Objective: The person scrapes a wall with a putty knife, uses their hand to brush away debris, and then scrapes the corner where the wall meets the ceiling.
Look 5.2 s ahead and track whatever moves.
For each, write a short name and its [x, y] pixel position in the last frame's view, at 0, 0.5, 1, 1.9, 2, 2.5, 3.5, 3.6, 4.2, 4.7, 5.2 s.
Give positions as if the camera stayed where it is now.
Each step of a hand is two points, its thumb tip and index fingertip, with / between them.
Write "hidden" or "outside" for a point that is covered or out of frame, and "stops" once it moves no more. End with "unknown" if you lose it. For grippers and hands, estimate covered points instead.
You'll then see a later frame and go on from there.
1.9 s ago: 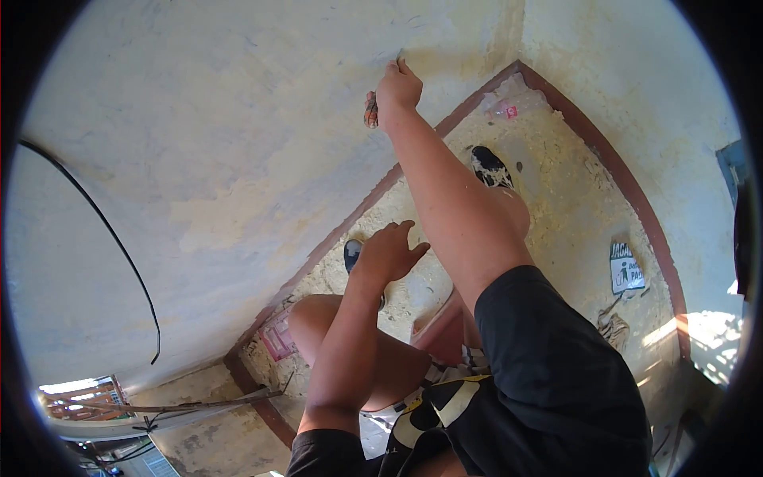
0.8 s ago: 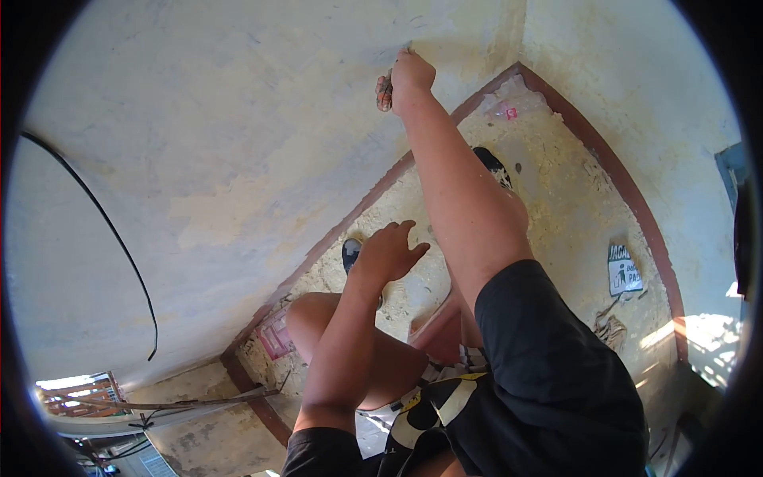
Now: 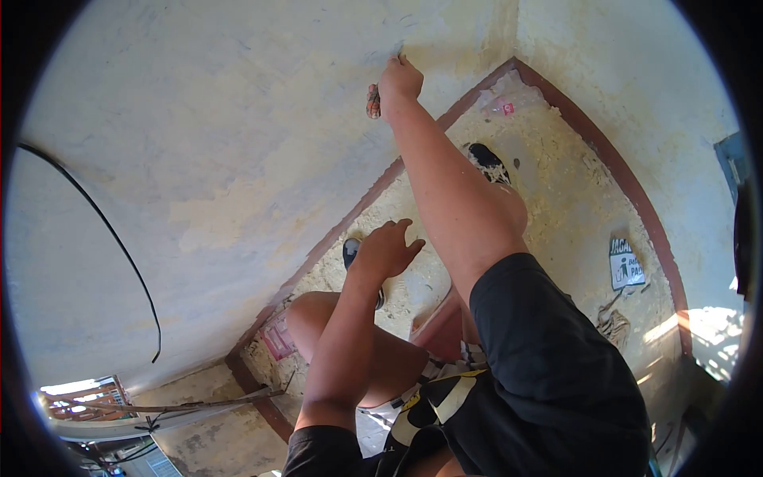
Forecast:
putty knife with orange and black handle: [376, 97] [375, 100] [375, 99] [382, 95] [385, 91] [395, 77] [485, 45] [488, 46] [505, 54] [489, 54] [451, 72]
left hand: [420, 244]/[406, 222] [418, 245]/[404, 224] [419, 246]/[404, 224] [421, 243]/[407, 222] [420, 246]/[405, 225] [415, 249]/[400, 225] [336, 41]/outside [369, 46]/[360, 4] [429, 142]/[428, 116] [431, 112]/[422, 69] [410, 205]/[398, 180]
right hand: [391, 61]/[389, 57] [391, 62]/[390, 61] [397, 62]/[392, 64] [401, 58]/[397, 61] [401, 60]/[399, 61] [412, 50]/[403, 62] [501, 22]/[495, 25] [505, 20]/[498, 25] [523, 23]/[515, 23] [509, 24]/[498, 24] [459, 34]/[452, 37]

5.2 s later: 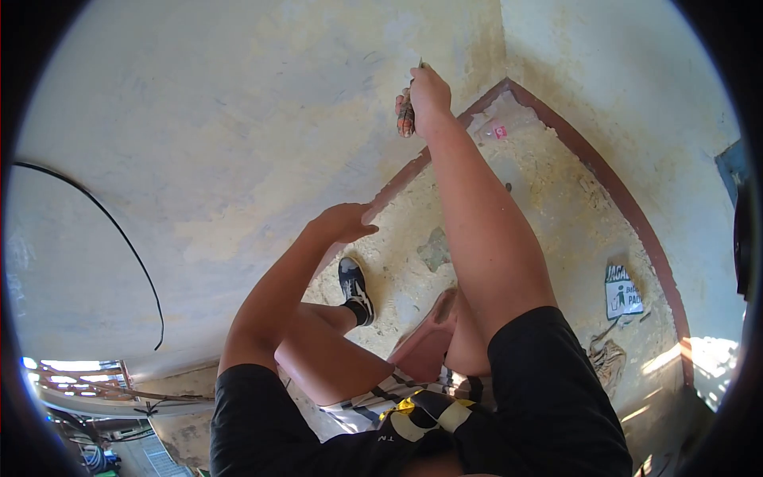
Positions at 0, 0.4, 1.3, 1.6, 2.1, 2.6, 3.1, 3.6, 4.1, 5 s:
putty knife with orange and black handle: [408, 106] [351, 133] [353, 118] [351, 116] [342, 130] [345, 130] [415, 108] [544, 147] [548, 129] [516, 115]
pink plastic stool: [426, 346] [426, 346] [426, 346] [426, 346] [426, 346] [426, 346] [426, 346] [426, 346] [426, 346] [453, 341]
left hand: [377, 233]/[371, 209] [353, 251]/[346, 231] [339, 256]/[334, 237] [335, 258]/[328, 240] [335, 256]/[328, 239] [344, 253]/[338, 235] [345, 247]/[337, 229] [375, 237]/[368, 218] [500, 241]/[492, 216] [471, 309]/[462, 297]
right hand: [413, 67]/[408, 71] [359, 96]/[365, 87] [367, 83]/[363, 83] [367, 83]/[361, 84] [362, 96]/[362, 90] [368, 94]/[367, 90] [427, 89]/[419, 98] [533, 117]/[531, 111] [550, 140]/[547, 130] [517, 124]/[514, 111]

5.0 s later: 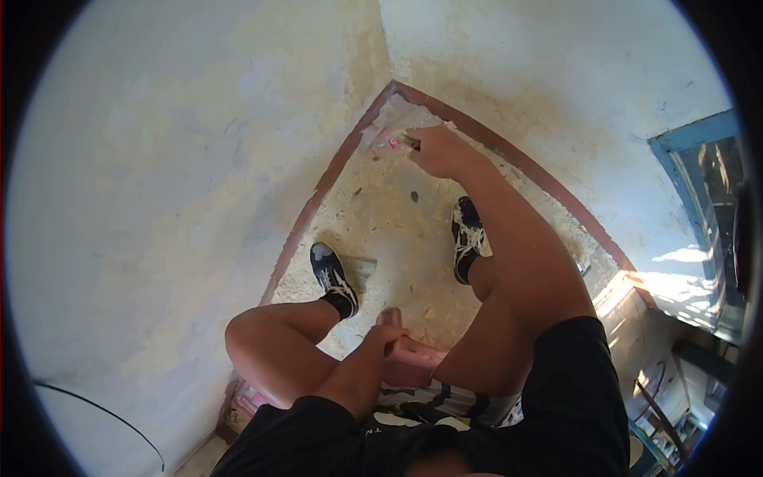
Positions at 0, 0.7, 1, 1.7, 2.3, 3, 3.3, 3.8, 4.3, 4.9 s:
putty knife with orange and black handle: [411, 142] [421, 99] [407, 106] [338, 147] [329, 140] [342, 133] [338, 136] [338, 133] [348, 122] [346, 124]
pink plastic stool: [407, 360] [395, 322] stops
left hand: [412, 326]/[399, 315] [417, 240]/[393, 229] [389, 206]/[367, 178] [403, 148]/[393, 123] [429, 137]/[418, 112] [426, 135]/[416, 112] stops
right hand: [414, 154]/[408, 136] [412, 107]/[402, 95] [385, 90]/[382, 73] [339, 131]/[338, 124] [329, 123]/[336, 114] [349, 103]/[346, 101] [346, 106]/[339, 110] [345, 108]/[341, 106] [355, 97]/[346, 105] [351, 99]/[343, 102]

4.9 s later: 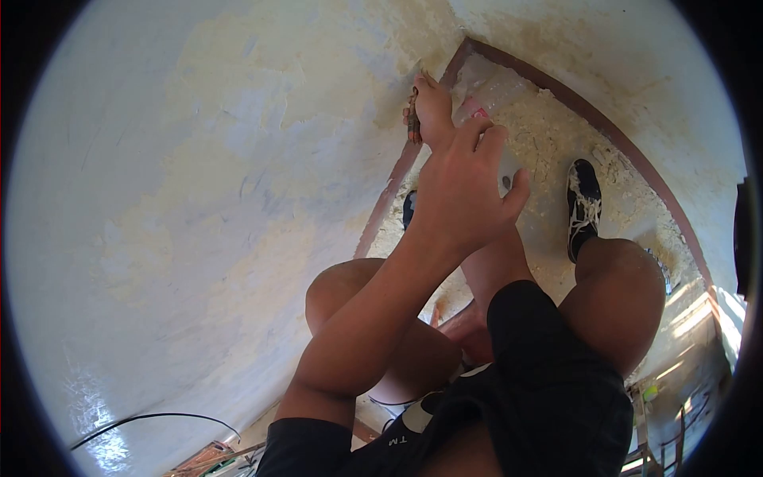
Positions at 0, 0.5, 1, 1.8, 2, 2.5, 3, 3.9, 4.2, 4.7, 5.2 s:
putty knife with orange and black handle: [414, 112] [406, 121] [413, 114] [401, 127] [396, 130] [404, 120] [393, 132] [399, 122] [400, 123] [401, 121] [392, 129]
right hand: [414, 79]/[405, 82] [412, 80]/[404, 89] [415, 78]/[407, 87] [403, 85]/[396, 91] [400, 87]/[392, 96] [404, 82]/[398, 82] [397, 85]/[391, 84] [403, 83]/[395, 91] [401, 84]/[393, 87] [403, 83]/[394, 89] [393, 90]/[389, 86]

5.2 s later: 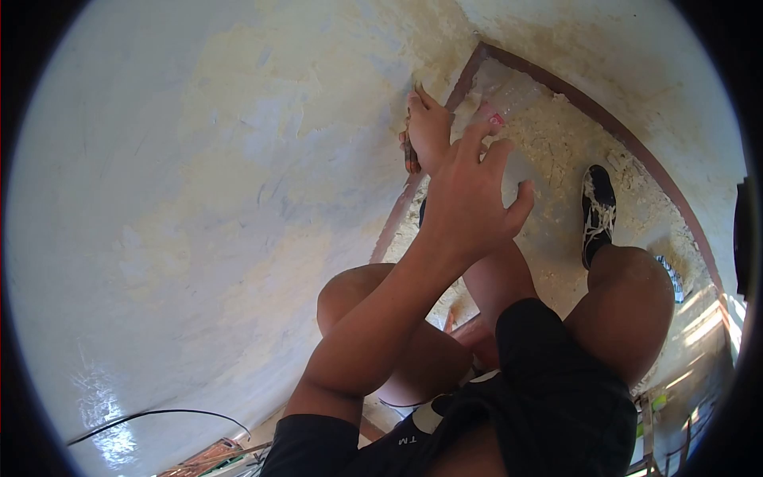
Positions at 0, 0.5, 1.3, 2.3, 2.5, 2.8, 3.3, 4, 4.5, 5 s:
putty knife with orange and black handle: [408, 136] [412, 131] [409, 133] [409, 125] [409, 128] [408, 129] [409, 131] [409, 123] [416, 114] [414, 108]
right hand: [408, 97]/[405, 93] [411, 92]/[403, 96] [409, 87]/[402, 95] [413, 79]/[404, 92] [413, 84]/[404, 95] [414, 82]/[406, 92] [411, 82]/[404, 94] [410, 79]/[402, 89] [416, 70]/[407, 77] [412, 68]/[404, 76]

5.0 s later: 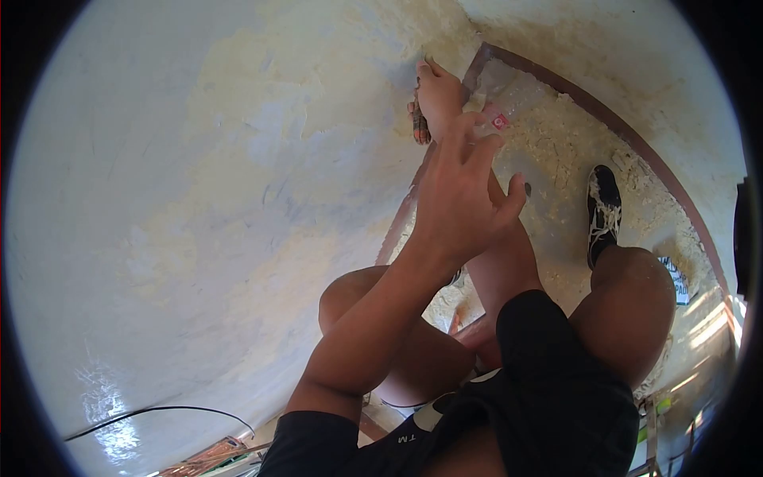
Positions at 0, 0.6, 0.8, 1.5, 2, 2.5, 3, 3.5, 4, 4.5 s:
putty knife with orange and black handle: [417, 110] [408, 125] [410, 113] [411, 114] [410, 119] [415, 107] [414, 108] [420, 97] stops
left hand: [513, 181]/[499, 147] [511, 176]/[501, 145] [513, 179]/[504, 146] [514, 180]/[509, 148] [510, 173]/[503, 142] [500, 174]/[492, 144] [510, 175]/[502, 145] [498, 166]/[490, 136] [491, 168]/[482, 139] [493, 172]/[483, 142]
right hand: [414, 70]/[407, 78] [403, 75]/[401, 71] [406, 69]/[407, 63] [408, 60]/[402, 69] [409, 60]/[403, 62] [412, 54]/[408, 55] [413, 55]/[408, 60] [417, 49]/[412, 52] [415, 48]/[413, 45] [413, 45]/[414, 40]

